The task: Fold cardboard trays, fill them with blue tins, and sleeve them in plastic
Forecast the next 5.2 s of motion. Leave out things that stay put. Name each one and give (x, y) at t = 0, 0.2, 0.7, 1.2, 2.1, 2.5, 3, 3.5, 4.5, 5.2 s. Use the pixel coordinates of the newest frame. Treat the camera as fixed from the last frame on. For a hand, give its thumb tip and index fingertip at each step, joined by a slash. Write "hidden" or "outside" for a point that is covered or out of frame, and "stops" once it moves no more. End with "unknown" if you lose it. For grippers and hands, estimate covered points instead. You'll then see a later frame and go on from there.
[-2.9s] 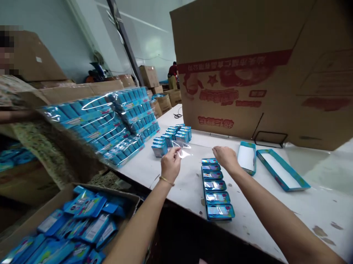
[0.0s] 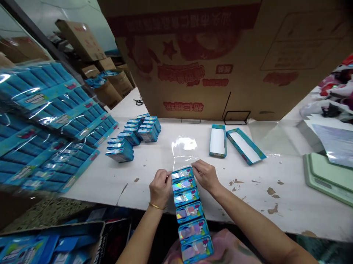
teal cardboard tray of six blue tins: (189, 210) (189, 210) (189, 210) (190, 207) (190, 209) (187, 189) (187, 191) (184, 184) (162, 177) (158, 180)
clear plastic sleeve: (181, 153) (180, 152) (181, 156) (179, 162) (187, 195) (184, 176) (184, 181) (183, 176) (165, 171) (161, 172)
left hand: (170, 174)/(172, 175) (171, 172)/(172, 174) (171, 178)/(171, 179) (169, 186)/(170, 192) unknown
right hand: (193, 167)/(189, 167) (194, 166)/(190, 167) (197, 175)/(193, 174) (197, 178)/(197, 180) (213, 224)/(214, 229) (202, 195)/(199, 195) (202, 234)/(195, 230) (184, 221)/(180, 221) (194, 149)/(193, 147) (191, 158)/(190, 159)

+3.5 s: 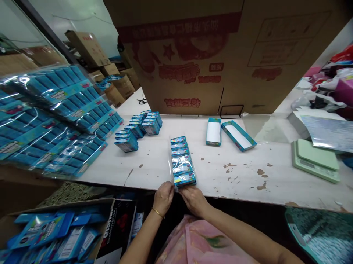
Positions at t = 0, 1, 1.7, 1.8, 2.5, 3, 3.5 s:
teal cardboard tray of six blue tins: (181, 161) (165, 154) (161, 157) (161, 158) (159, 159) (131, 158) (22, 150)
clear plastic sleeve: (181, 160) (165, 155) (162, 156) (163, 157) (161, 158) (141, 154) (32, 149)
left hand: (172, 186)/(173, 191) (135, 169)/(141, 173) (133, 167)/(136, 167) (140, 171)/(141, 171) (134, 168)/(138, 170) (106, 162)/(111, 164) outside
right hand: (182, 194)/(179, 195) (190, 135)/(190, 134) (188, 145)/(187, 146) (187, 150)/(186, 150) (185, 146)/(185, 150) (159, 133)/(163, 134) (66, 118)/(69, 120)

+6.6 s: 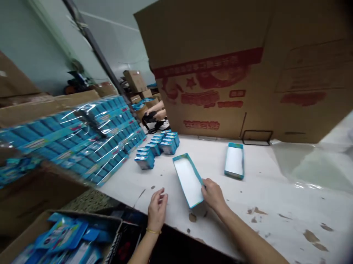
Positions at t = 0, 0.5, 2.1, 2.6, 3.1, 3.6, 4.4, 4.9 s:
bunch of four blue tins: (169, 144) (169, 144) (170, 150) (179, 166) (178, 165) (176, 166) stops
left hand: (166, 194)/(165, 189) (155, 162)/(153, 156) (158, 145)/(162, 141) unknown
right hand: (207, 186)/(202, 186) (165, 150)/(170, 135) (173, 136)/(167, 138) (184, 147)/(177, 149) (182, 152)/(178, 152) (172, 158)/(167, 152) (178, 158)/(177, 145) (175, 166)/(173, 154)

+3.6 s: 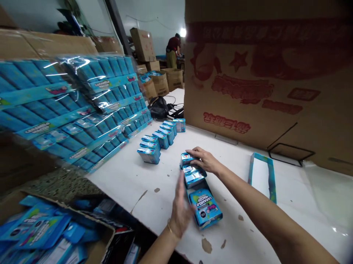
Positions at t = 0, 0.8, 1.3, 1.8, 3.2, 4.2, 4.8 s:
teal cardboard tray with white inside: (202, 202) (202, 202) (202, 202) (202, 202) (202, 202) (196, 193) (194, 192)
pair of blue tins: (148, 153) (148, 153) (148, 153) hidden (154, 220) (202, 210) (200, 203)
left hand: (195, 202)/(183, 176) (199, 195)/(188, 179) (169, 174)/(155, 158) unknown
right hand: (191, 163)/(184, 152) (202, 169)/(202, 149) (196, 177)/(194, 159) (207, 186)/(200, 175) (156, 241)/(150, 203) (207, 226)/(192, 197) (250, 197)/(246, 182)

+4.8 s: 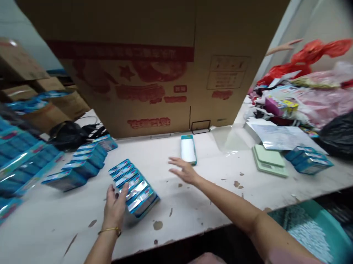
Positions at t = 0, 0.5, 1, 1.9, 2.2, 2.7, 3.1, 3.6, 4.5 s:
teal cardboard tray with white inside: (138, 195) (147, 199) (148, 203) (152, 215) stops
bunch of four blue tins: (127, 180) (142, 184) (143, 186) (145, 192) stops
pair of blue tins: (140, 199) (148, 210) (150, 216) (153, 226) stops
clear plastic sleeve: (229, 140) (228, 137) (229, 137) (163, 212) (153, 192) (131, 153) (124, 141) (135, 159) (142, 168)
left hand: (128, 185)/(116, 182) (144, 191)/(137, 189) unknown
right hand: (171, 168)/(169, 160) (223, 147)/(226, 144) (226, 146)/(227, 146) (158, 211)/(166, 202) (177, 176)/(176, 177) (148, 149)/(149, 146) (146, 137)/(148, 138) (154, 169)/(153, 173) (161, 180)/(161, 183)

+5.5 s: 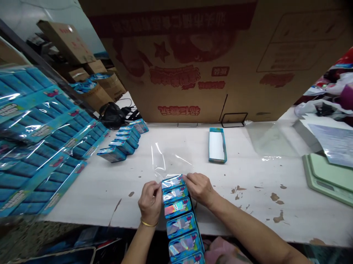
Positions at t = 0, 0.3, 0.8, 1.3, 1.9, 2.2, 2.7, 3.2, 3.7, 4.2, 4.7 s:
teal cardboard tray with white inside: (183, 226) (183, 226) (183, 223) (183, 227) (181, 213) (182, 214) (181, 223) (175, 223) (170, 206) (149, 206) (139, 217)
bunch of four blue tins: (178, 205) (178, 205) (178, 201) (179, 204) (176, 191) (176, 192) (176, 195) (172, 198) (170, 186) (157, 187) (151, 192)
pair of blue tins: (185, 251) (185, 251) (186, 251) (186, 251) (185, 227) (185, 227) (185, 232) (180, 232) (172, 214) (134, 219) (123, 228)
clear plastic sleeve: (172, 161) (173, 165) (175, 174) (179, 204) (176, 191) (177, 193) (178, 197) (175, 203) (171, 194) (151, 195) (145, 198)
left hand: (161, 188)/(161, 189) (162, 194)/(161, 199) (165, 209)/(165, 215) (170, 252)/(170, 255) (167, 225)/(168, 222) (167, 224)/(168, 221) (166, 223)/(168, 222) (162, 238)/(166, 235) (153, 242)/(158, 238) (106, 222)/(110, 220) (115, 236)/(117, 237)
right hand: (188, 183)/(182, 180) (192, 183)/(191, 184) (194, 195)/(195, 199) (207, 231)/(210, 236) (199, 206)/(197, 210) (199, 208)/(200, 211) (197, 211)/(196, 214) outside (173, 241)/(167, 233) (180, 236)/(175, 236) (174, 166)/(177, 167)

